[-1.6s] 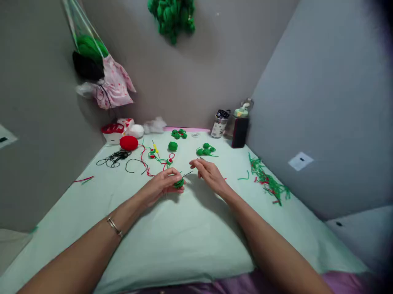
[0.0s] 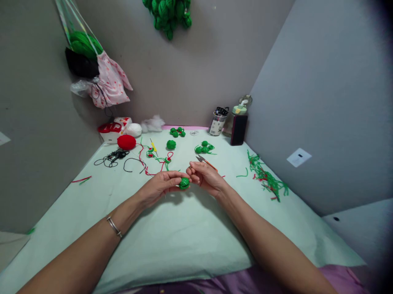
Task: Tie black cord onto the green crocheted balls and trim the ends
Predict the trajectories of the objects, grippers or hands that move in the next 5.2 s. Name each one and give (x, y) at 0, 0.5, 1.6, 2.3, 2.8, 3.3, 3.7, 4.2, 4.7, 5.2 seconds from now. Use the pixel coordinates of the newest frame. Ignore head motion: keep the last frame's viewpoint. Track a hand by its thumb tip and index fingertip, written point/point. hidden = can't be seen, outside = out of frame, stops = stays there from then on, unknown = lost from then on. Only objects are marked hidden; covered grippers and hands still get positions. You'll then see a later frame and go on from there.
green crocheted ball: (184, 183) (178, 173) (177, 173) (175, 173) (177, 174) (179, 177) (176, 174) (179, 174) (180, 171) (201, 153)
orange thread snips: (208, 163) (206, 162) (188, 171) (199, 160) (190, 170) (187, 174) (204, 161) (209, 164) stops
left hand: (184, 178)/(189, 177) (180, 176)/(183, 165) (181, 178)/(183, 165) (179, 177)/(177, 157) (180, 178)/(182, 164) (182, 181)/(184, 164) (179, 178)/(180, 158) (181, 178)/(180, 160) (181, 175)/(180, 157) (141, 148)/(139, 159)
right hand: (190, 161)/(191, 172) (207, 161)/(205, 164) (188, 171)/(189, 178) (197, 161)/(199, 165) (189, 171)/(192, 177) (187, 175)/(190, 182) (200, 161)/(202, 161) (180, 176)/(179, 172) (178, 172)/(173, 168) (199, 153)/(198, 154)

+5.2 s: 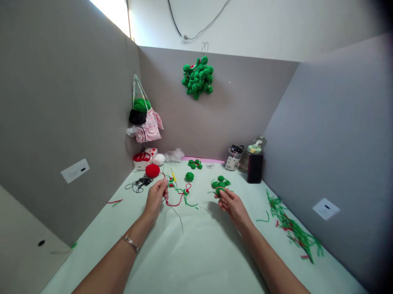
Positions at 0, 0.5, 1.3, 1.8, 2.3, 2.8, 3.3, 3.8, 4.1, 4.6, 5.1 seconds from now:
green crocheted ball: (219, 192) (212, 196) (192, 183) stops
tangled bundle of black cord: (141, 183) (141, 183) (143, 181) (134, 175) (187, 213) (161, 187) (118, 180) (122, 177) (159, 185) (152, 195) (147, 196)
long strand of black cord: hidden hidden hidden hidden hidden (193, 206) (201, 185) (211, 188) (209, 213) (198, 200) (217, 203)
left hand: (168, 181)/(165, 190) (175, 194)/(175, 194) (144, 186)/(144, 184) (132, 172)/(133, 171) (183, 211)/(186, 208) (160, 183)/(162, 178) (121, 175)/(115, 174) (122, 172)/(120, 170) (158, 177)/(163, 175) (154, 174)/(157, 176) unknown
right hand: (218, 191)/(216, 191) (210, 199)/(209, 194) (215, 196)/(215, 188) (212, 198)/(209, 195) (207, 203)/(198, 197) (208, 217)/(205, 225) (276, 181)/(276, 184) (320, 186)/(323, 190) (261, 186)/(257, 184) (212, 205)/(210, 210) (236, 194)/(230, 198)

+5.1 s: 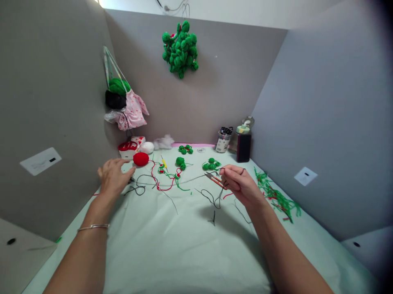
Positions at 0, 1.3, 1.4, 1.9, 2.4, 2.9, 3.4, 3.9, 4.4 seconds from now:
long strand of black cord: (206, 180) (206, 201) (205, 202) (173, 164) (191, 183) (191, 182) (191, 184) (194, 182) (194, 191)
right hand: (224, 168)/(219, 174) (198, 188)/(197, 196) (196, 192)/(195, 199) (247, 173)/(245, 180) (225, 184)/(230, 187) (204, 195)/(199, 197) (192, 195)/(193, 197) (205, 176)/(208, 178) (194, 185)/(196, 187)

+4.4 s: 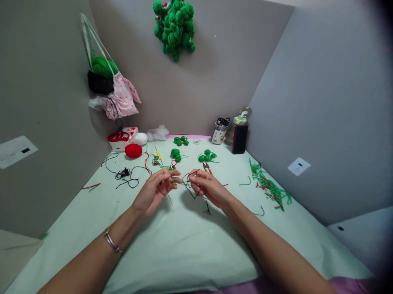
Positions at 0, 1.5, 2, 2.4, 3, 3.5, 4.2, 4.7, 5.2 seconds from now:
long strand of black cord: (189, 183) (189, 190) (185, 198) (183, 199) (184, 199) (183, 201) (183, 201) stops
left hand: (172, 173)/(169, 181) (192, 194)/(192, 201) (178, 176)/(182, 183) (172, 174)/(173, 187) (173, 176)/(175, 188) (181, 180)/(187, 183) (184, 187)/(192, 173) (186, 191)/(191, 175) (187, 191)/(190, 176)
right hand: (190, 176)/(191, 179) (192, 176)/(195, 181) (194, 171)/(195, 177) (190, 180)/(189, 182) (191, 177)/(193, 180) (191, 177)/(190, 181) (187, 182)/(187, 185) stops

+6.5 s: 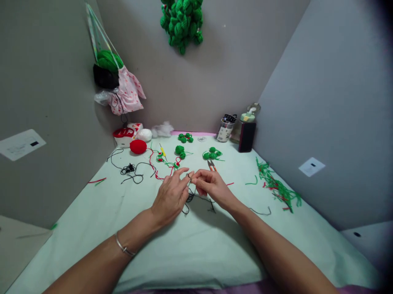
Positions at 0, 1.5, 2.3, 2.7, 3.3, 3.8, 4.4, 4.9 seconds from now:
long strand of black cord: (189, 197) (187, 198) (189, 189) (185, 172) (199, 185) (200, 173) (199, 173) (199, 155)
left hand: (184, 186)/(194, 176) (187, 179)/(186, 180) (170, 167)/(168, 169) (145, 153)/(143, 156) (191, 201)/(187, 208) (173, 190)/(171, 198) (168, 188)/(164, 197) (131, 158)/(132, 164)
right hand: (191, 178)/(192, 184) (191, 183)/(190, 187) (204, 171)/(203, 175) (202, 171)/(201, 174) (224, 156)/(224, 160) (253, 141)/(257, 147) (260, 140)/(263, 149) (282, 142)/(289, 155)

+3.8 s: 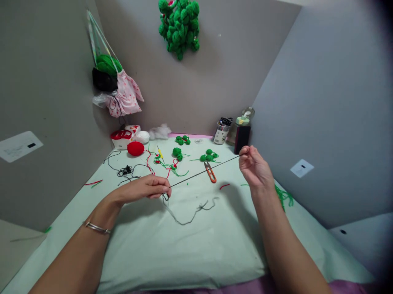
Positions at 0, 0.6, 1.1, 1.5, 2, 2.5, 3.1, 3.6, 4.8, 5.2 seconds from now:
long strand of black cord: (196, 175) (196, 174) (196, 157) (186, 152) (189, 163) (200, 183) (204, 165) (188, 188) (192, 195) (192, 187)
left hand: (170, 191)/(168, 199) (165, 190)/(162, 198) (129, 159)/(131, 166) (64, 146)/(65, 147) (71, 152)/(65, 153) (191, 179)/(188, 173) (162, 182)/(163, 192) (114, 201)/(116, 189) (190, 193)/(191, 195) (191, 182)/(189, 184)
right hand: (248, 143)/(251, 150) (254, 143)/(257, 151) (274, 145)/(281, 157) (277, 151)/(281, 157) (274, 149)/(277, 155) (208, 160)/(209, 166) (278, 126)/(281, 134) (253, 144)/(251, 138) (199, 195)/(195, 197) (199, 187)/(198, 189)

